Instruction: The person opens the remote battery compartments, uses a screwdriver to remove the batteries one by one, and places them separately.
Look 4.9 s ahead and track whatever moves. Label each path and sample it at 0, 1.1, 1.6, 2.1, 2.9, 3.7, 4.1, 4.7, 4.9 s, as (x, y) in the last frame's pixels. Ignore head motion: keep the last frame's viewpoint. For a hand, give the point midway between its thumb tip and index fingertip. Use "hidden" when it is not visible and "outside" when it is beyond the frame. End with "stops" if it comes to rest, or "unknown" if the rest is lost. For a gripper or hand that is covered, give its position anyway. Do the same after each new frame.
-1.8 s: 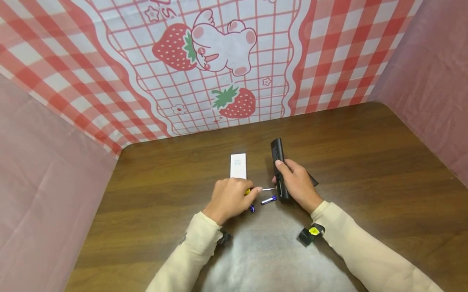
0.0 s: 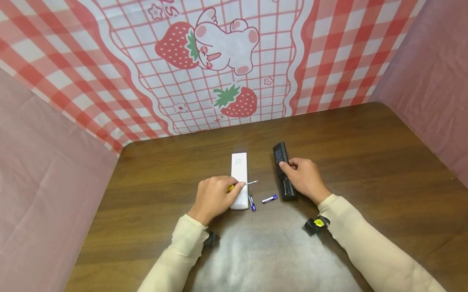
yellow-handled screwdriver: (233, 187) (233, 185) (232, 188) (228, 188) (222, 189) (210, 185) (202, 186) (201, 189) (203, 190)
left hand: (245, 185) (245, 183) (245, 186) (240, 186) (235, 185) (223, 181) (215, 181) stops

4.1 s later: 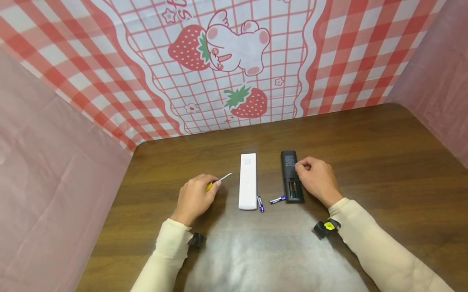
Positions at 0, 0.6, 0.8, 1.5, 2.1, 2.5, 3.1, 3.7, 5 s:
yellow-handled screwdriver: (211, 185) (210, 188) (212, 189) (217, 189) (210, 196) (210, 189) (212, 175) stops
left hand: (224, 181) (220, 178) (221, 179) (225, 178) (224, 171) (226, 175) (230, 178) stops
right hand: (302, 165) (301, 165) (301, 165) (301, 166) (301, 165) (293, 167) (270, 170) (258, 171) (250, 175)

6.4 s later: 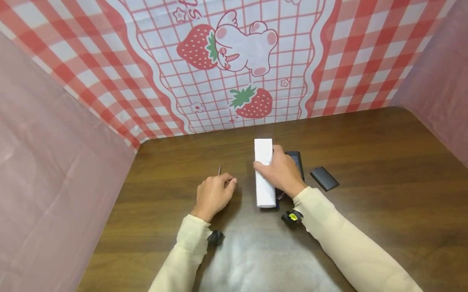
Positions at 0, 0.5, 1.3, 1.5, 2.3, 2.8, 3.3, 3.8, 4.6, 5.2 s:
left hand: (240, 179) (241, 180) (243, 181) (245, 182) (256, 184) (262, 186) (267, 183) (269, 182) (269, 184) (273, 181)

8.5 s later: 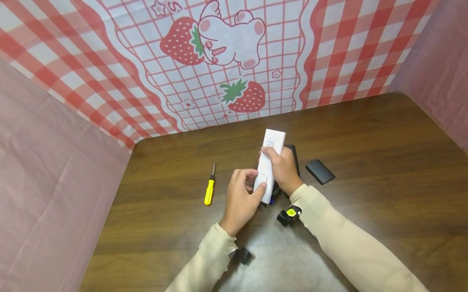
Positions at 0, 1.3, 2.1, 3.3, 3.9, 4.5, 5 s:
white battery cover: (261, 185) (259, 185) (257, 185) (254, 182) (248, 180) (237, 183) (238, 189)
left hand: (265, 178) (266, 179) (263, 180) (259, 180) (253, 179) (242, 182) (244, 187)

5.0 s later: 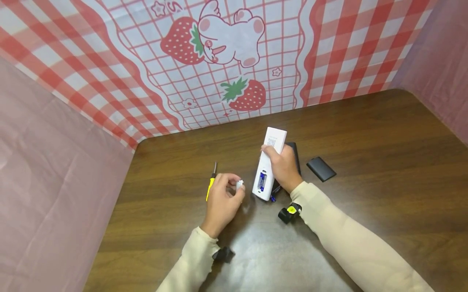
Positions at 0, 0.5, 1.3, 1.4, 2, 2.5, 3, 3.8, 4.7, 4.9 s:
white remote control: (269, 164) (273, 160) (279, 157) (278, 158) (275, 160) (273, 161) stops
white battery cover: (239, 187) (241, 193) (249, 199) stops
left hand: (245, 184) (247, 187) (256, 190) (256, 190) (256, 188) (250, 188) (246, 192) (227, 181) (221, 177) (221, 178)
right hand: (266, 148) (272, 144) (278, 140) (277, 141) (275, 142) (272, 144) stops

